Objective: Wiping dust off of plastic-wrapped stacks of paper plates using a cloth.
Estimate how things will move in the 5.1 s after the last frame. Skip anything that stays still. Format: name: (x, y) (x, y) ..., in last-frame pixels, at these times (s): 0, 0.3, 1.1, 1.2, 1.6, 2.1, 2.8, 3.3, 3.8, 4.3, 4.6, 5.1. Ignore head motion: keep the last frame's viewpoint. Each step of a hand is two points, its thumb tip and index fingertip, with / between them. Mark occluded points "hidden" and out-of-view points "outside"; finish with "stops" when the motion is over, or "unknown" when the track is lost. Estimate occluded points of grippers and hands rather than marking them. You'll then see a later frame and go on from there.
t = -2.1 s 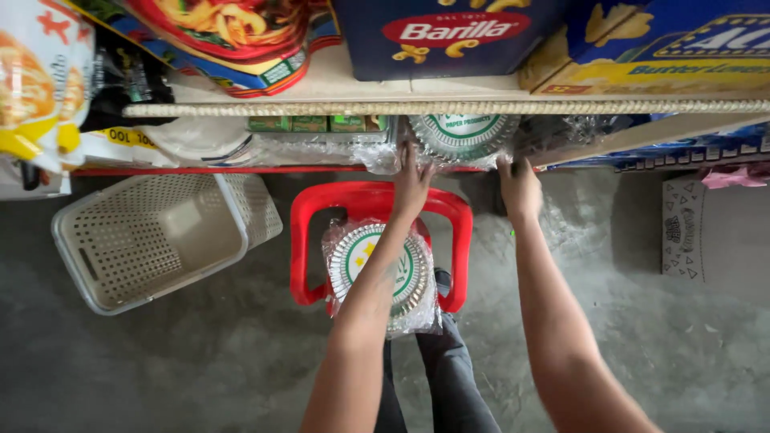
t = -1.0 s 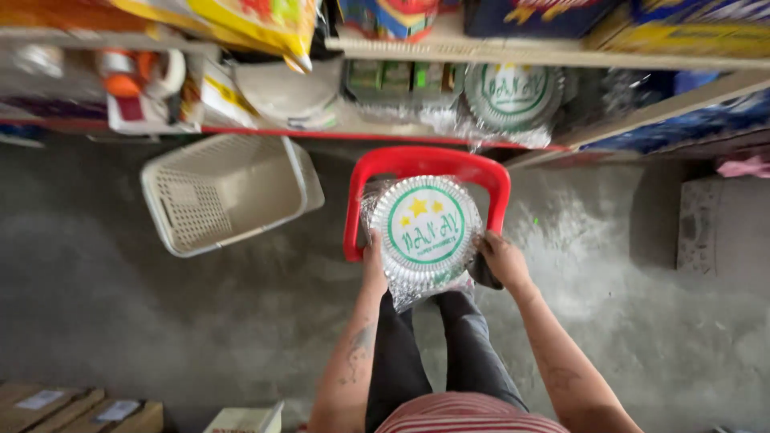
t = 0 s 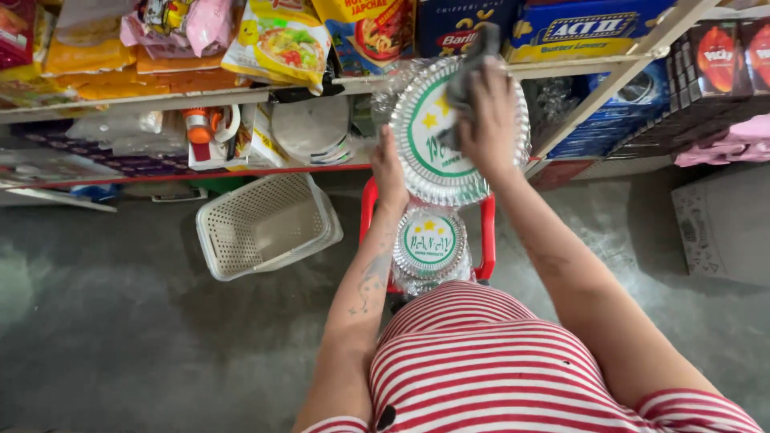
gray cloth: (469, 84) (426, 157) (403, 142) (390, 163) (399, 119) (395, 157) (456, 132) (428, 116) (474, 117) (471, 160) (421, 164) (407, 155)
plastic-wrapped stack of silver paper plates: (457, 130) (439, 115) (449, 134) (430, 122) (457, 150) (424, 126) (411, 128) (455, 158) (417, 132) (440, 145) (440, 154) (450, 158)
left hand: (385, 130)/(398, 126) (365, 121)/(363, 115) (379, 135)/(396, 148) (356, 125)/(375, 127) (388, 139)/(405, 143) (351, 130)/(372, 137) (337, 134)/(360, 138) (387, 143)/(383, 171) (347, 132)/(366, 137) (402, 144)/(390, 132) (385, 150)/(409, 146) (386, 157)/(396, 142)
right hand: (468, 118)/(475, 76) (437, 182)/(426, 161) (402, 156)/(397, 134) (403, 189)/(392, 166) (398, 153)/(396, 115) (397, 189)/(385, 158) (453, 158)/(452, 128) (427, 109)/(416, 89) (460, 141)/(465, 114) (475, 150)/(480, 141) (417, 186)/(409, 155) (396, 167)/(393, 124)

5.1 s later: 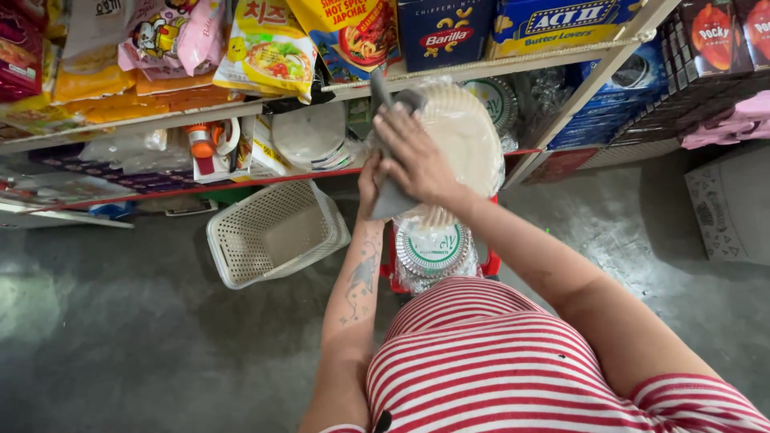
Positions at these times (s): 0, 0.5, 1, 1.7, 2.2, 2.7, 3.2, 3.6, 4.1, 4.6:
gray cloth: (392, 150) (412, 97) (421, 92) (436, 122) (498, 148) (461, 91) (463, 98) (440, 142) (439, 98) (444, 134)
plastic-wrapped stack of silver paper plates: (440, 150) (437, 145) (420, 146) (431, 160) (434, 138) (455, 157) (442, 148) (426, 146) (453, 161) (429, 153)
left hand: (375, 153)/(385, 137) (383, 146)/(404, 142) (363, 142)/(382, 132) (386, 133)/(409, 134) (385, 140)/(357, 145) (395, 153)/(402, 161) (378, 141)/(392, 141) (353, 143)/(367, 141) (382, 149)/(395, 158) (361, 144)/(373, 146)
right hand: (382, 163)/(376, 120) (407, 109)/(399, 76) (411, 103)/(410, 68) (413, 143)/(417, 109) (486, 141)/(484, 122) (435, 113)/(451, 78) (442, 119)/(449, 83) (438, 178)/(426, 155) (431, 123)/(429, 82) (444, 160)/(432, 132)

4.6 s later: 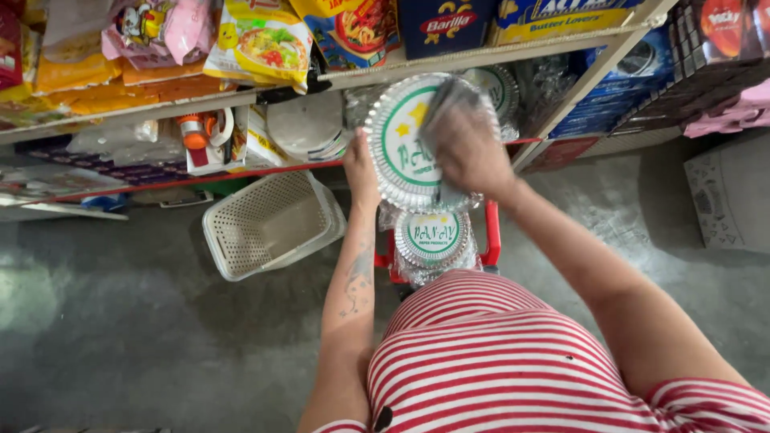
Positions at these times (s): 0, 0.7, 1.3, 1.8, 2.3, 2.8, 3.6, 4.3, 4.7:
gray cloth: (448, 120) (444, 101) (411, 123) (425, 97) (417, 127) (430, 130) (471, 139) (455, 95) (504, 171)
plastic-wrapped stack of silver paper plates: (432, 141) (439, 137) (456, 131) (465, 142) (445, 128) (463, 144) (445, 143) (474, 160) (447, 159)
left hand: (362, 133)/(374, 135) (368, 128)/(383, 130) (376, 129)/(394, 133) (387, 138)/(396, 151) (373, 131)/(387, 134) (390, 132)/(405, 140) (377, 141)/(389, 142) (401, 148)/(412, 150) (383, 153)/(384, 150)
right hand: (448, 148)/(436, 119) (425, 139)/(423, 102) (400, 169)/(385, 135) (395, 154)/(396, 110) (400, 173)/(393, 146) (408, 170)/(408, 138) (449, 163)/(456, 131) (433, 128)/(437, 94) (489, 170)/(511, 140)

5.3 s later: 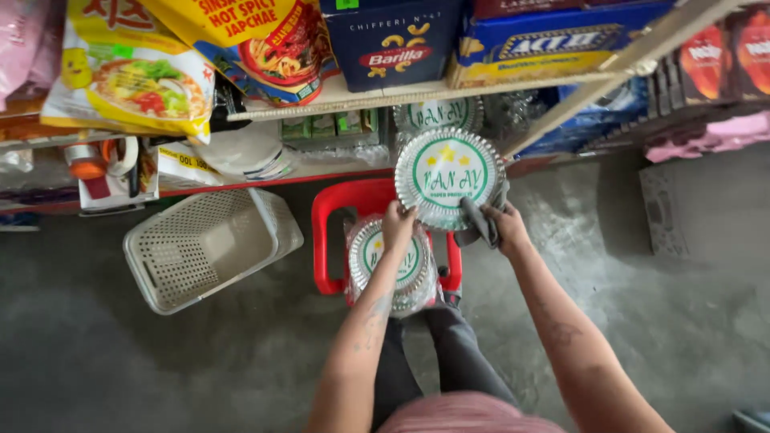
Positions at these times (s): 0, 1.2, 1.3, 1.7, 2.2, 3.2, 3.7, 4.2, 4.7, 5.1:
gray cloth: (480, 220) (421, 231) (416, 243) (420, 261) (408, 218) (447, 195) (462, 186) (451, 164) (444, 181) (440, 174)
plastic-wrapped stack of silver paper plates: (449, 176) (443, 117) stops
plastic-wrapped stack of silver paper plates: (390, 261) (390, 261) (390, 261) (394, 262) (393, 251) (422, 202) (407, 193) (437, 217) (426, 219) (383, 205)
left hand: (419, 206)/(408, 206) (374, 238)/(357, 229) (367, 257)/(348, 252) (361, 264)/(348, 268) (346, 249)/(352, 245) (339, 209)/(360, 206) (321, 207)/(344, 205) (344, 222)/(366, 212) (329, 221)/(348, 226) (287, 220)/(316, 220)
right hand: (480, 204)/(484, 200) (426, 235)/(435, 222) (414, 246)/(428, 228) (420, 254)/(431, 248) (407, 225)/(421, 201) (433, 211)/(434, 179) (435, 216)/(450, 175) (421, 173)/(441, 144) (400, 189)/(418, 167) (403, 211)/(418, 166)

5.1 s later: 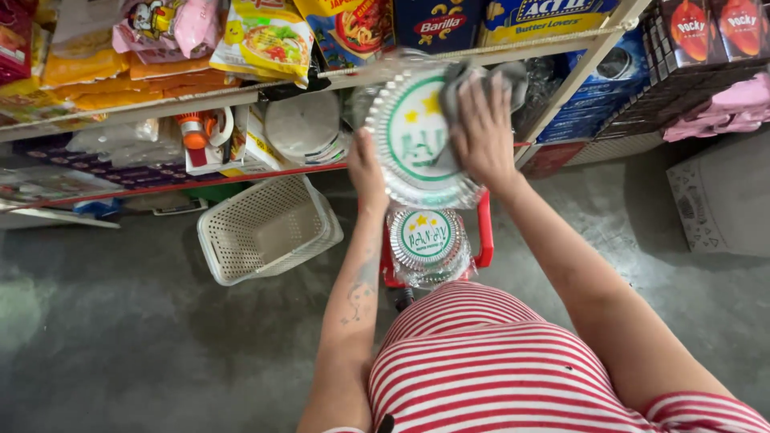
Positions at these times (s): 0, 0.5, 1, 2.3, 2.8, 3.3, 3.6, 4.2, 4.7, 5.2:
gray cloth: (480, 89) (463, 81) (477, 86) (472, 93) (458, 129) (477, 136) (417, 142) (454, 129) (479, 117) (499, 114)
plastic-wrapped stack of silver paper plates: (431, 135) (454, 139) (440, 131) (433, 123) (409, 111) (439, 123) (448, 132) (424, 123) (444, 130) (470, 153)
left hand: (362, 133)/(380, 141) (382, 132)/(394, 149) (371, 127)/(382, 125) (364, 122)/(376, 121) (334, 123)/(349, 120) (397, 141)/(364, 118) (379, 126)/(420, 119) (375, 138)/(398, 122) (389, 135)/(401, 125) (413, 147)/(430, 141)
right hand: (451, 125)/(464, 84) (431, 99)/(449, 57) (438, 112)/(460, 69) (457, 109)/(463, 73) (442, 147)/(442, 117) (491, 122)/(491, 105) (402, 182)/(398, 152) (434, 158)/(443, 111) (482, 104)/(497, 71) (503, 96)/(509, 69)

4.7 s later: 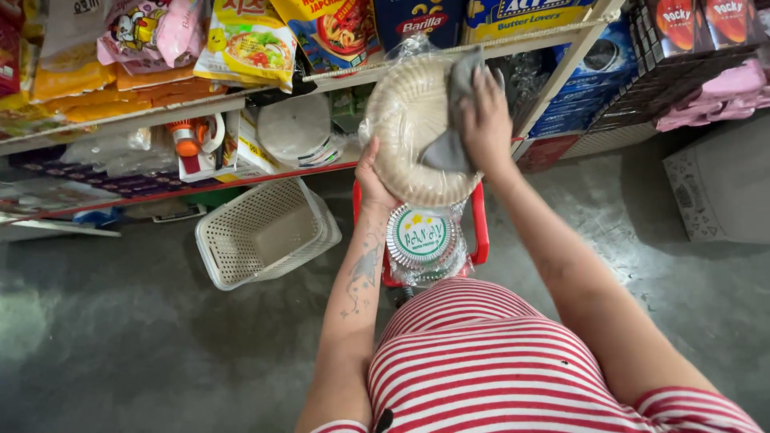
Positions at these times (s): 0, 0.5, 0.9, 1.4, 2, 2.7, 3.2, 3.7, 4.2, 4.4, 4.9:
gray cloth: (463, 114) (484, 110) (467, 116) (505, 139) (459, 72) (366, 145) (408, 126) (413, 151) (423, 155) (400, 129) (383, 117)
plastic-wrapped stack of silver paper plates: (426, 130) (448, 151) (461, 163) (462, 127) (447, 141) (400, 148) (408, 175) (388, 162) (408, 160) (434, 162) (437, 151)
left hand: (375, 139)/(387, 127) (400, 148)/(418, 141) (420, 146)/(437, 139) (421, 102)/(418, 100) (373, 156)/(383, 151) (329, 153)/(350, 153) (340, 166)/(351, 162) (325, 155)/(341, 157) (348, 152)/(365, 157) (363, 153)/(372, 155) (364, 139)/(378, 143)
right hand: (465, 101)/(477, 67) (486, 92)/(490, 65) (474, 83)/(470, 87) (502, 142)/(510, 116) (428, 102)/(446, 59) (347, 188)/(338, 166) (398, 123)/(407, 95) (411, 163)/(400, 143) (415, 159)/(412, 145) (387, 156)/(383, 139) (370, 153)/(364, 123)

